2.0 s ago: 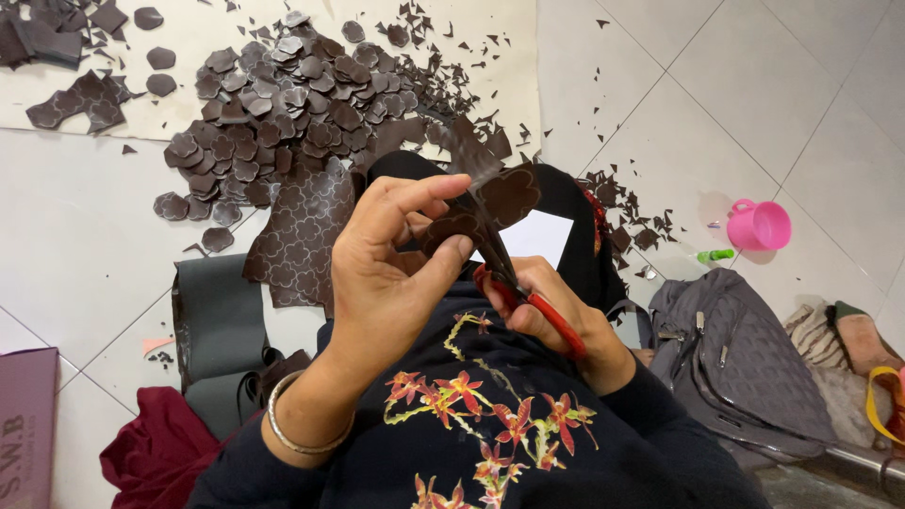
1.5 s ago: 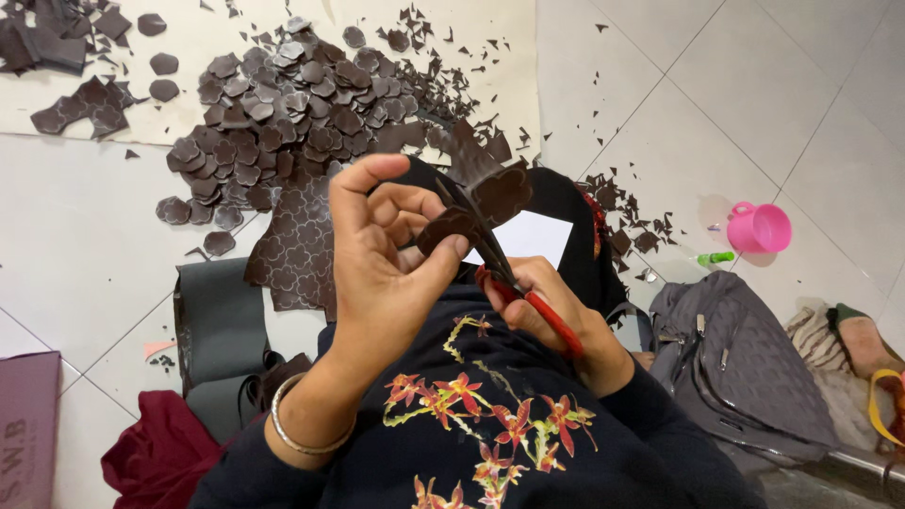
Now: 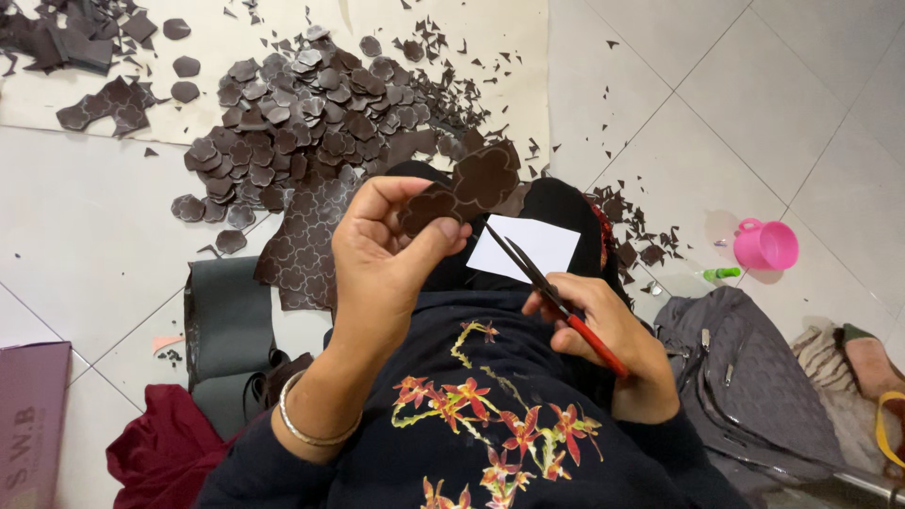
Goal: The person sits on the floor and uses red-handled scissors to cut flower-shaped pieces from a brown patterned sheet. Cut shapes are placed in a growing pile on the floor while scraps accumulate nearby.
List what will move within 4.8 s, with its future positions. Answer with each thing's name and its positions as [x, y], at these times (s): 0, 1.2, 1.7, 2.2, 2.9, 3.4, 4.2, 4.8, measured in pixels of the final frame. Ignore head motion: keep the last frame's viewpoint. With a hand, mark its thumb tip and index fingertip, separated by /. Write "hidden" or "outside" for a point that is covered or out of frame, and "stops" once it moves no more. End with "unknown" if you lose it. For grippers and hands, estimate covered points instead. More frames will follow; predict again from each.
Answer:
red-handled scissors: [554, 300] [539, 299] [533, 293] [542, 298] [542, 293] [539, 284] [541, 287] [563, 253]
small brown flower-patterned piece: [458, 194] [481, 231] [480, 223] [484, 225] [483, 227] [474, 217] [454, 200] [487, 235]
left hand: [447, 220]/[431, 189] [477, 249]/[458, 197] [486, 249]/[461, 182] [485, 252]/[463, 170] [484, 256]/[470, 171] [474, 241]/[477, 186] [463, 228]/[459, 193] [487, 240]/[497, 227]
right hand: [560, 346]/[534, 310] [554, 341]/[503, 292] [544, 335]/[503, 291] [556, 334]/[525, 312] [549, 331]/[545, 314] [534, 321]/[523, 297] [524, 329]/[532, 298] [516, 282]/[522, 256]

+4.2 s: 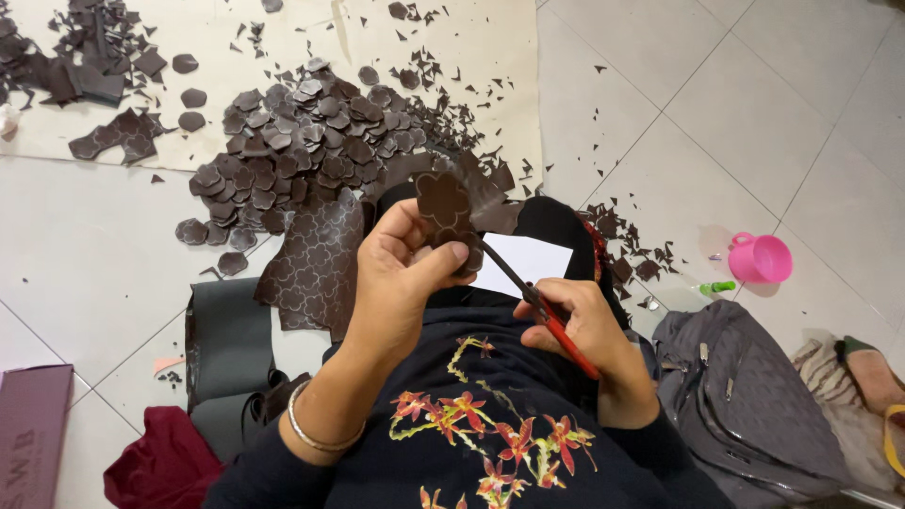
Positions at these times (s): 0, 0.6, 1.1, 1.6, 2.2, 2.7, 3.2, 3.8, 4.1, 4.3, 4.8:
red-handled scissors: [537, 303] [557, 269] [545, 236] [533, 314] [546, 308] [549, 312] [533, 311] [506, 309] stops
small brown flower-patterned piece: [448, 219] [482, 253] [462, 245] [444, 229] [459, 235] [471, 239] [462, 231] [444, 215] stops
left hand: [457, 246]/[453, 212] [481, 257]/[491, 244] [464, 246]/[471, 231] [446, 230]/[443, 219] [454, 236]/[457, 219] [466, 243]/[464, 215] [459, 236]/[450, 212] [446, 222]/[434, 203] stops
right hand: [522, 345]/[529, 314] [511, 299]/[517, 272] [502, 268]/[502, 272] [508, 332]/[520, 329] [523, 336]/[540, 317] [524, 342]/[537, 319] [507, 337]/[520, 324] [490, 325]/[492, 335] [486, 326]/[491, 334] [484, 328]/[497, 335] [490, 329]/[501, 338]

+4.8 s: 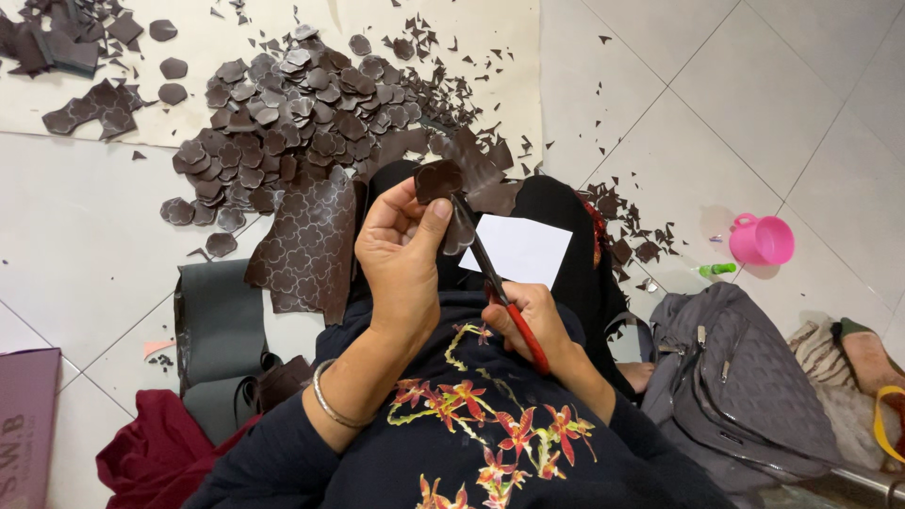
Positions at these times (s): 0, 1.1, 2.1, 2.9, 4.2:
red-handled scissors: [501, 293] [561, 219] [505, 287] [502, 282] [504, 276]
small brown flower-patterned piece: [443, 197] [478, 226] [462, 194] [472, 216] [460, 225]
left hand: [444, 203]/[428, 180] [482, 230]/[476, 198] [449, 216]/[434, 196] [464, 232]/[452, 212] [465, 234]/[453, 211]
right hand: [486, 312]/[498, 321] [510, 249]/[504, 235] [506, 323]/[474, 268] [511, 324]/[472, 285] [533, 323]/[494, 303]

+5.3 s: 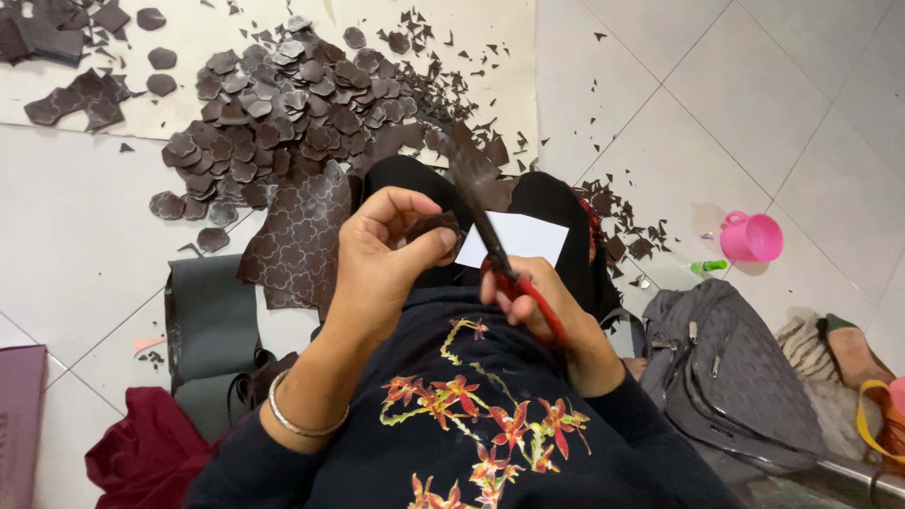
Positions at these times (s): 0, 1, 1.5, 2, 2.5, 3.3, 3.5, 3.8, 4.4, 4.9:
red-handled scissors: [505, 266] [567, 232] [503, 272] [493, 282] [494, 271] [489, 228] [479, 229] [487, 235] [474, 267] [475, 268]
small brown flower-patterned piece: [436, 230] [478, 251] [437, 223] [433, 216] [440, 220] [449, 232] [443, 237] [434, 232] [432, 223] [436, 224]
left hand: [448, 234]/[437, 212] [492, 259]/[492, 243] [449, 233]/[446, 215] [450, 224]/[435, 204] [450, 226]/[443, 210] [423, 230]/[438, 229] [437, 237]/[441, 233] [437, 233]/[435, 230] [440, 226]/[434, 214] [446, 229]/[439, 214]
right hand: [532, 307]/[492, 299] [523, 246]/[516, 263] [507, 308]/[475, 268] [499, 315]/[474, 304] [509, 309]/[478, 305] [463, 236]/[464, 243] [456, 243]/[456, 245] [469, 242]/[457, 247] [474, 281]/[453, 283] [483, 276]/[466, 292]

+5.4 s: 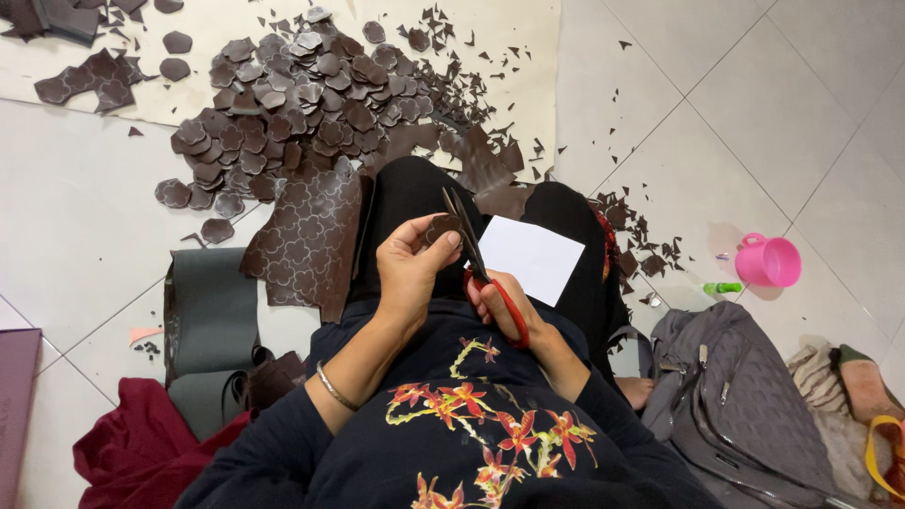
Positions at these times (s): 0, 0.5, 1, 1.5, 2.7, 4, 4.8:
red-handled scissors: [482, 274] [495, 280] [515, 302] [512, 305] [518, 301] [509, 309] [514, 311]
small brown flower-patterned piece: [444, 229] [440, 237] [460, 252] [463, 257] [453, 251] [465, 270] [463, 275]
left hand: [453, 235]/[448, 218] [446, 239]/[452, 223] [468, 266]/[461, 236] [470, 270]/[464, 238] [463, 263]/[461, 250] [474, 277]/[468, 283] [473, 281]/[466, 285]
right hand: [492, 287]/[483, 304] [495, 305]/[479, 295] [531, 350]/[494, 316] [535, 352]/[494, 332] [539, 341]/[491, 306] [543, 358]/[489, 335] [548, 358]/[509, 340]

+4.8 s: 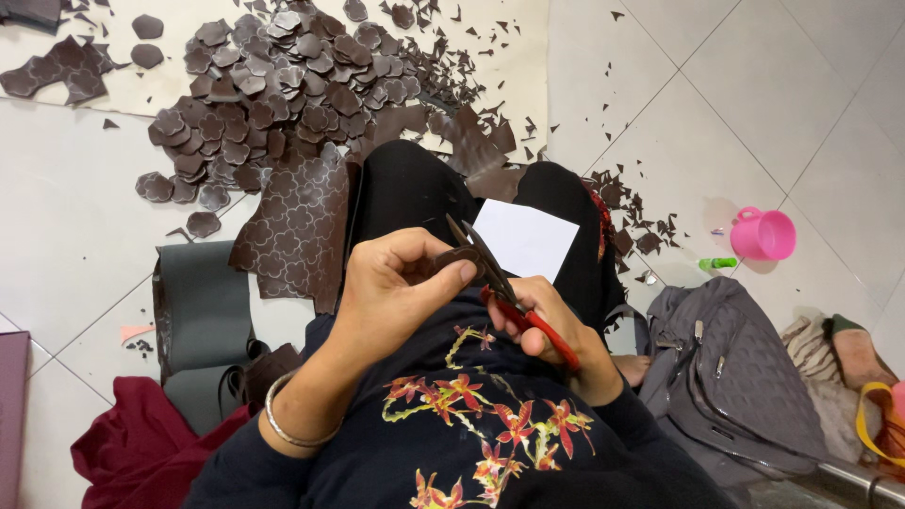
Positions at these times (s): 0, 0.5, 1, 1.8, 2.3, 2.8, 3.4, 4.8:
red-handled scissors: [509, 296] [511, 296] [516, 289] [515, 294] [511, 294] [512, 293] [502, 233] [497, 201]
small brown flower-patterned piece: [457, 262] [448, 259] [445, 248] [441, 248] [442, 250] [443, 252] [452, 218] [449, 209]
left hand: [466, 268]/[460, 271] [464, 268]/[458, 263] [462, 260]/[459, 253] [457, 261]/[456, 256] [454, 263]/[449, 263] [455, 263]/[452, 262] [456, 226]/[453, 212] [445, 210]/[456, 203]
right hand: [545, 342]/[506, 325] [545, 344]/[502, 317] [547, 333]/[489, 300] [542, 342]/[495, 314] [540, 340]/[492, 313] [543, 333]/[514, 326] [470, 264]/[473, 247] [465, 224]/[461, 229]

